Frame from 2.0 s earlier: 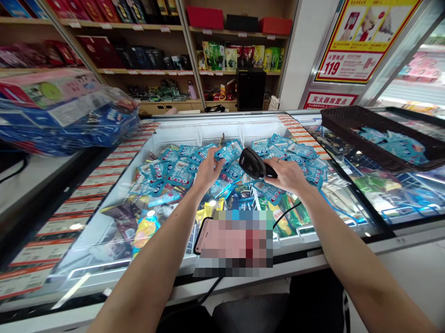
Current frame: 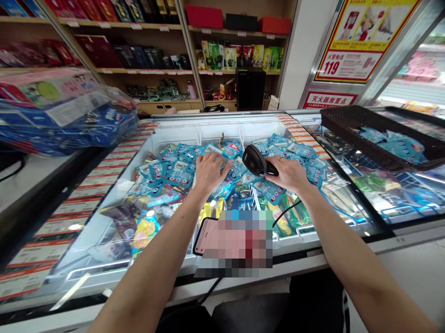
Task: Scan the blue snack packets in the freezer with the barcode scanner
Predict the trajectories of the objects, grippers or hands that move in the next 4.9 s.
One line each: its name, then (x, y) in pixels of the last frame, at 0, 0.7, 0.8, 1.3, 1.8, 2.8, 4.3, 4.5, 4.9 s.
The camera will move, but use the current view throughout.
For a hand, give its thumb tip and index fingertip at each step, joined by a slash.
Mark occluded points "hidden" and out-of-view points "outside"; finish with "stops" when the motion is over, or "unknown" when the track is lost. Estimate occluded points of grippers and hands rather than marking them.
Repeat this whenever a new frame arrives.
black barcode scanner: (258, 162) (257, 163) (257, 163) (256, 164) (255, 165) (255, 165) (263, 156) (267, 152) (269, 152)
blue snack packet: (234, 167) (230, 159) (230, 157) (231, 156) (231, 156) (231, 157) (209, 153) (200, 151) (200, 151)
left hand: (232, 164)/(228, 163) (233, 167)/(224, 154) (233, 166)/(223, 153) (233, 166)/(223, 153) (233, 166)/(224, 153) (233, 166)/(224, 153) (225, 164)/(228, 162) (222, 162)/(223, 160) (227, 166)/(236, 158)
right hand: (267, 173)/(265, 161) (267, 173)/(265, 161) (267, 174)/(265, 161) (266, 174)/(264, 161) (266, 175)/(264, 162) (265, 175)/(264, 163) (271, 169)/(271, 157) (274, 165)/(275, 154) (275, 164)/(277, 153)

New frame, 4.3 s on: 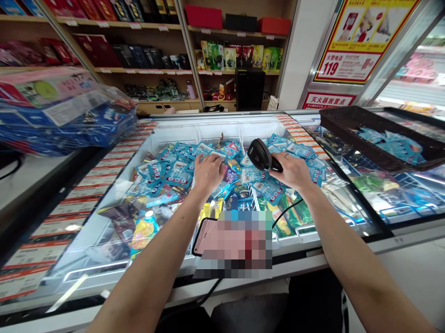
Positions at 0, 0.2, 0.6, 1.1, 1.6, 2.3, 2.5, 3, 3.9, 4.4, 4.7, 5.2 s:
black barcode scanner: (263, 156) (266, 153) (268, 152) (268, 152) (267, 154) (264, 154) (263, 156) (257, 164) (253, 170) (254, 169) (259, 160) (260, 159)
blue snack packet: (209, 153) (199, 151) (199, 151) (199, 151) (199, 151) hidden hidden hidden hidden hidden hidden hidden
blue snack packet: hidden hidden (250, 173) (245, 174) (238, 171) (232, 165) (225, 159) (222, 154) (223, 154) (222, 154) (206, 151) (203, 152)
left hand: (224, 164)/(228, 162) (222, 163)/(222, 160) (226, 167)/(236, 158) (233, 177)/(240, 178) (236, 172)/(241, 161) (235, 171)/(230, 151) (226, 160)/(216, 149) (220, 156)/(211, 147) (220, 157)/(212, 146) (219, 157)/(210, 145) (205, 153)/(193, 143) (213, 159)/(214, 156)
right hand: (270, 169)/(270, 157) (273, 166)/(274, 155) (275, 164)/(277, 154) (274, 165)/(276, 154) (273, 165)/(275, 155) (272, 167)/(273, 156) (271, 169)/(271, 156) (267, 176)/(265, 162) (265, 180)/(261, 168) (266, 179)/(261, 166) (268, 173)/(267, 159) (269, 171)/(268, 159)

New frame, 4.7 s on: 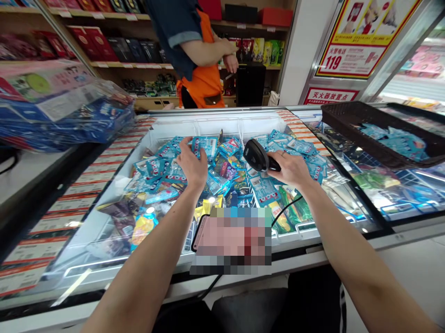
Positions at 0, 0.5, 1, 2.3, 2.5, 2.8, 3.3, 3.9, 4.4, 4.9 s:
black barcode scanner: (259, 156) (260, 155) (260, 155) (268, 147) (267, 147) (266, 148) (262, 153) (255, 163) stops
blue snack packet: hidden hidden hidden (244, 159) (243, 160) (240, 162) (237, 160) (227, 151) stops
left hand: (204, 149)/(192, 139) (212, 155)/(213, 152) (211, 157)/(215, 147) (239, 168)/(242, 165) (238, 165)/(239, 162) (238, 167)/(239, 152) (234, 164)/(231, 150) (224, 157)/(222, 145) stops
right hand: (268, 170)/(267, 156) (269, 168)/(268, 155) (270, 167)/(268, 154) (274, 160)/(277, 149) (274, 160)/(276, 149) (273, 161)/(275, 150) (269, 166)/(270, 154) (266, 173)/(263, 160) stops

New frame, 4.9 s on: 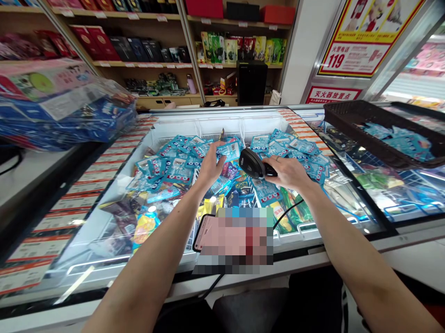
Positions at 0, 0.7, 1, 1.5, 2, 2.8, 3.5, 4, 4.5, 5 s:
black barcode scanner: (255, 165) (257, 161) (258, 159) (265, 151) (265, 150) (264, 153) (263, 154) (261, 156) (257, 161) (255, 164)
blue snack packet: (229, 152) (223, 148) (211, 147) (212, 147) (212, 147) hidden hidden hidden hidden hidden
blue snack packet: hidden hidden hidden (259, 173) (252, 172) (234, 161) (228, 152) (228, 148) (226, 147) (224, 146)
left hand: (227, 157)/(224, 144) (219, 156)/(216, 140) (227, 159)/(230, 157) (237, 162)/(237, 163) (256, 180)/(245, 181) (230, 152)/(229, 151) (232, 157)/(220, 139) (231, 155)/(220, 139) unknown
right hand: (266, 174)/(263, 163) (267, 172)/(265, 159) (267, 172)/(266, 158) (273, 164)/(274, 151) (273, 163)/(274, 152) (272, 164)/(272, 153) (271, 166)/(271, 154) (269, 168)/(268, 156) (267, 172)/(266, 159) (267, 174)/(263, 162)

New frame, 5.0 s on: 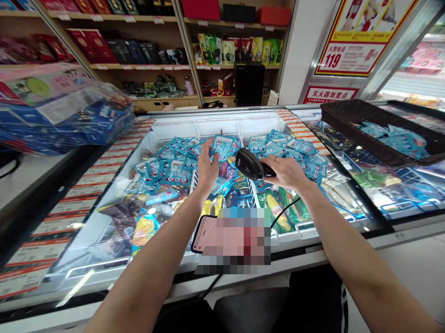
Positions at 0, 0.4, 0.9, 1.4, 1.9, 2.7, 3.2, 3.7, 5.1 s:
black barcode scanner: (252, 165) (251, 164) (252, 163) (267, 146) (267, 147) (264, 150) (263, 151) (262, 152) (254, 161)
blue snack packet: (222, 147) (222, 147) (222, 147) (215, 144) (210, 144) (212, 145) (212, 145) (212, 145) hidden
left hand: (218, 155)/(214, 140) (220, 155)/(215, 142) (219, 155)/(215, 141) (224, 156)/(224, 150) (230, 161)/(229, 150) (239, 164)/(237, 159) (231, 161)/(222, 155) (234, 164)/(223, 154) (222, 157)/(217, 146)
right hand: (264, 175)/(260, 162) (264, 175)/(260, 162) (264, 174)/(260, 160) (273, 160)/(275, 147) (273, 160)/(275, 148) (270, 163)/(272, 151) (270, 163)/(271, 151) (269, 164)/(270, 151) (264, 172)/(263, 159)

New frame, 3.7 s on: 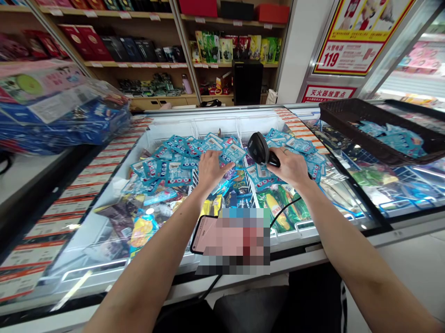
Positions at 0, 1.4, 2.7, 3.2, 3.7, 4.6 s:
black barcode scanner: (261, 151) (253, 160) (264, 148) (268, 146) (269, 145) (264, 149)
blue snack packet: (232, 153) (226, 148) (211, 148) (208, 147) (208, 147) hidden
blue snack packet: hidden hidden hidden hidden (237, 172) (229, 150)
left hand: (233, 163)/(222, 153) (221, 157)/(215, 146) (224, 159)/(219, 159) (239, 167)/(243, 157) (247, 176)/(246, 168) (230, 158)/(222, 144)
right hand: (269, 163)/(269, 151) (263, 172)/(262, 159) (271, 162)/(272, 149) (274, 159)/(277, 147) (275, 158)/(278, 146) (271, 163)/(271, 150)

